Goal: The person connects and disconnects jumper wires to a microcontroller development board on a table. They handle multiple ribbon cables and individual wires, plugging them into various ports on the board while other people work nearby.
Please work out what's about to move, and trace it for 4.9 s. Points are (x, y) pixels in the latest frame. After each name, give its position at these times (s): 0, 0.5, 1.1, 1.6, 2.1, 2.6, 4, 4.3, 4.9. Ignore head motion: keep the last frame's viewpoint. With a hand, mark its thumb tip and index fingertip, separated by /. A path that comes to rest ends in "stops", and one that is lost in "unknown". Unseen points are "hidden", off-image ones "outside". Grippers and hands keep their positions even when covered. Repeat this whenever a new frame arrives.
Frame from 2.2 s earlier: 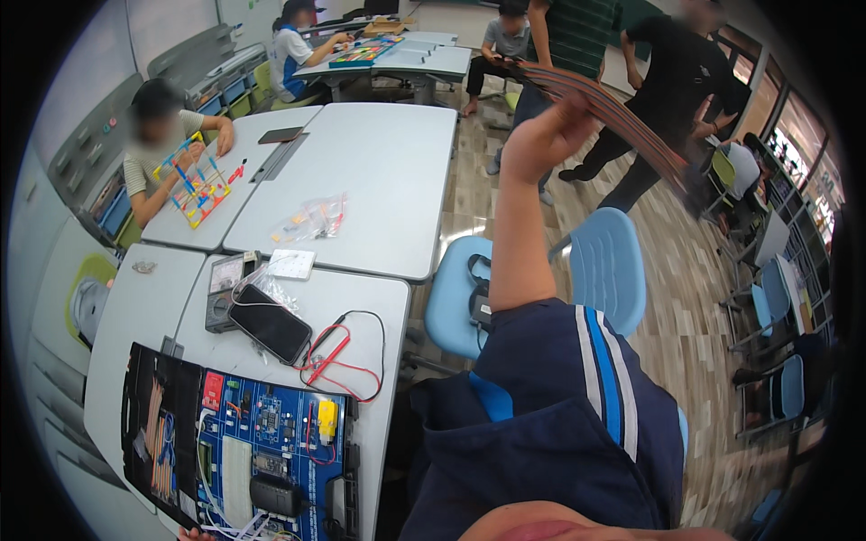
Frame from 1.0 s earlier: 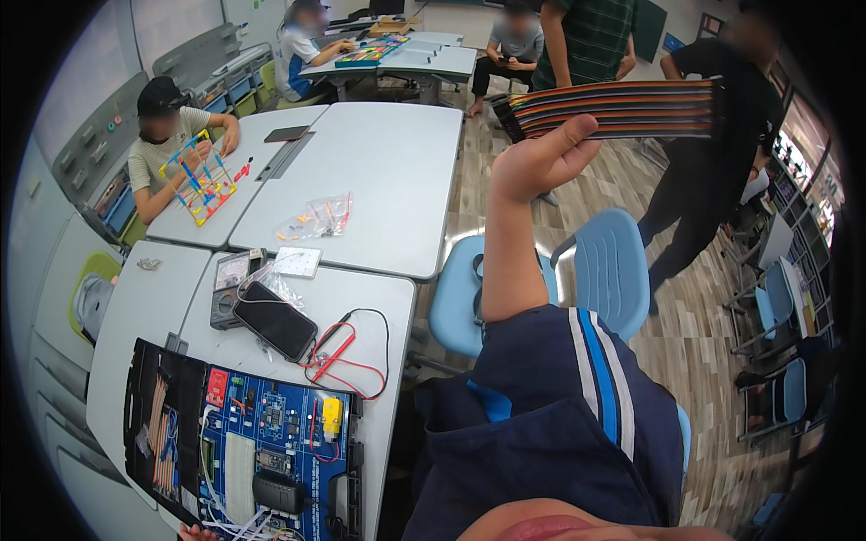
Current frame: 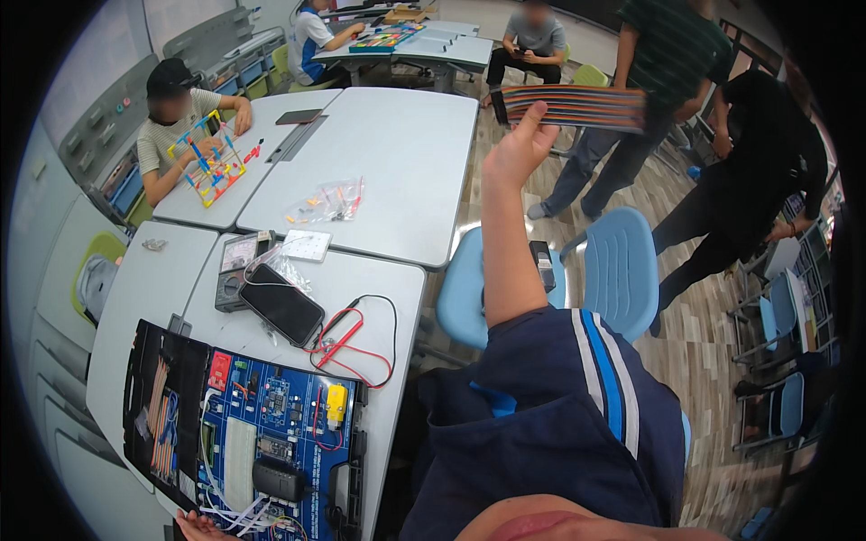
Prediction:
rainbow ribbon of jumper wires: (571, 107) (587, 141) (593, 146) (561, 102) (178, 356) (178, 485) (205, 492) (201, 495) (184, 508)
black jumper wire: hidden hidden hidden hidden hidden hidden (185, 455) (189, 471) (176, 433)
left hand: (178, 523)/(184, 510) (183, 523)/(179, 512) (184, 522)/(179, 512) (182, 522)/(177, 510) (176, 514)/(168, 488) (183, 470)/(177, 458) (198, 472)/(195, 460) (185, 476)/(186, 466) (144, 500)/(146, 489)
right hand: (546, 105)/(538, 102) (539, 128)/(571, 125) (540, 135)/(580, 132) (519, 113)/(532, 102) (190, 367)/(183, 364) (202, 458)/(190, 448) (188, 456)/(180, 450) (185, 451)/(177, 446) (159, 392)/(157, 403)

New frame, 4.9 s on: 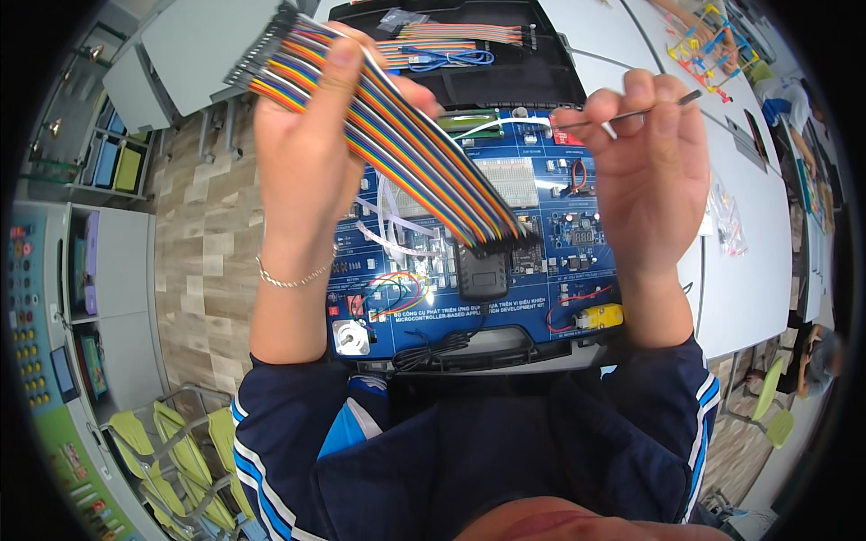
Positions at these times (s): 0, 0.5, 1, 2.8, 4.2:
rainbow ribbon of jumper wires: (386, 133) (281, 82) (304, 112) hidden hidden
black jumper wire: (582, 124) (677, 84) (706, 125) hidden (540, 180)
left hand: (356, 47)/(375, 48) (217, 76)/(231, 66) (255, 99)/(265, 92) (273, 84)/(286, 77) (281, 86)/(294, 80)
right hand: (677, 117)/(648, 101) (759, 91)/(748, 69) (725, 77)/(711, 32) unknown

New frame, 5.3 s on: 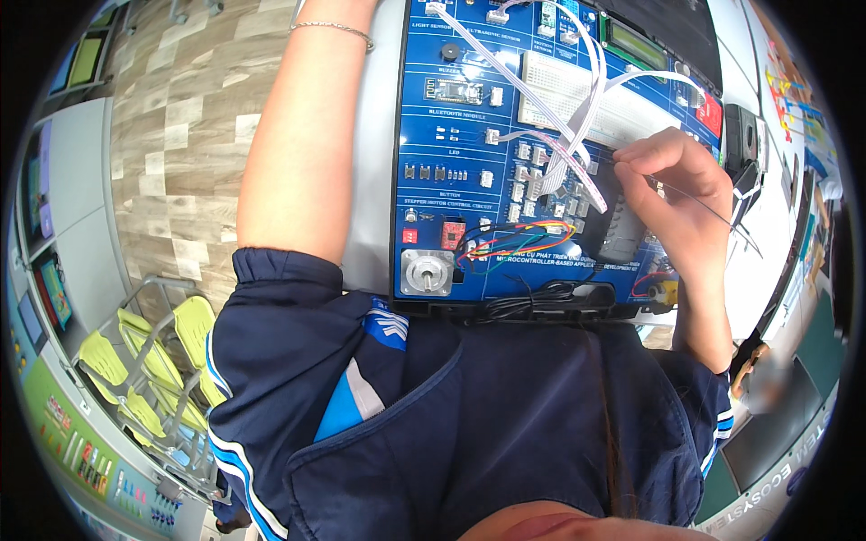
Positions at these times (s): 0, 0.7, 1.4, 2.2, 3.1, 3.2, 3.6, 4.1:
black jumper wire: (701, 203) (713, 198) (721, 290) hidden (702, 286) (700, 286) (694, 288) hidden
right hand: (621, 177)/(635, 173) (641, 168)/(659, 164) (706, 217)/(713, 236) (687, 252)/(696, 267) (682, 235)/(692, 253) (680, 235)/(690, 253) (675, 237)/(687, 249) (622, 172)/(628, 155)

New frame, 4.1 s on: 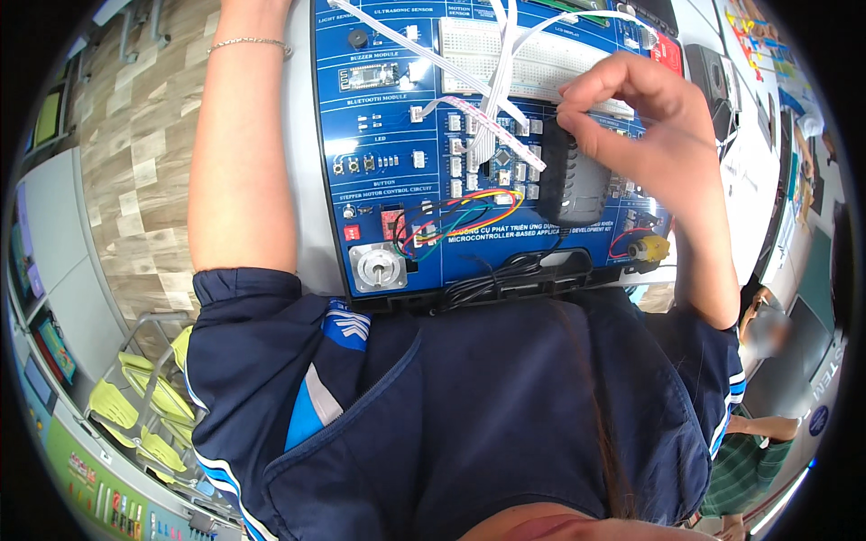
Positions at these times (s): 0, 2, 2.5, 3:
black jumper wire: hidden (714, 169) (697, 140) (745, 167)
right hand: (571, 127)/(575, 108) (557, 133)/(554, 94) (558, 133)/(554, 91) (821, 190)/(791, 136)

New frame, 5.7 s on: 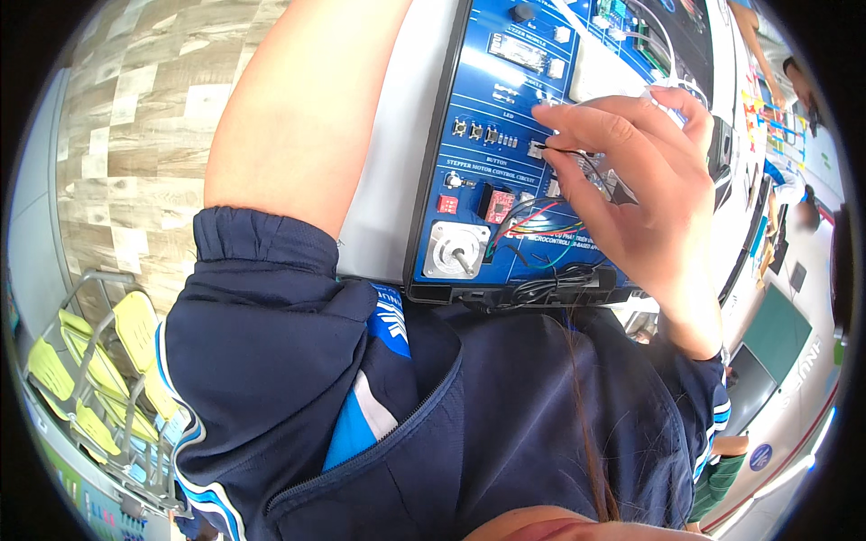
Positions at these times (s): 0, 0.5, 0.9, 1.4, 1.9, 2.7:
black jumper wire: (598, 176) (518, 179) (518, 179) (518, 179) (518, 179) hidden

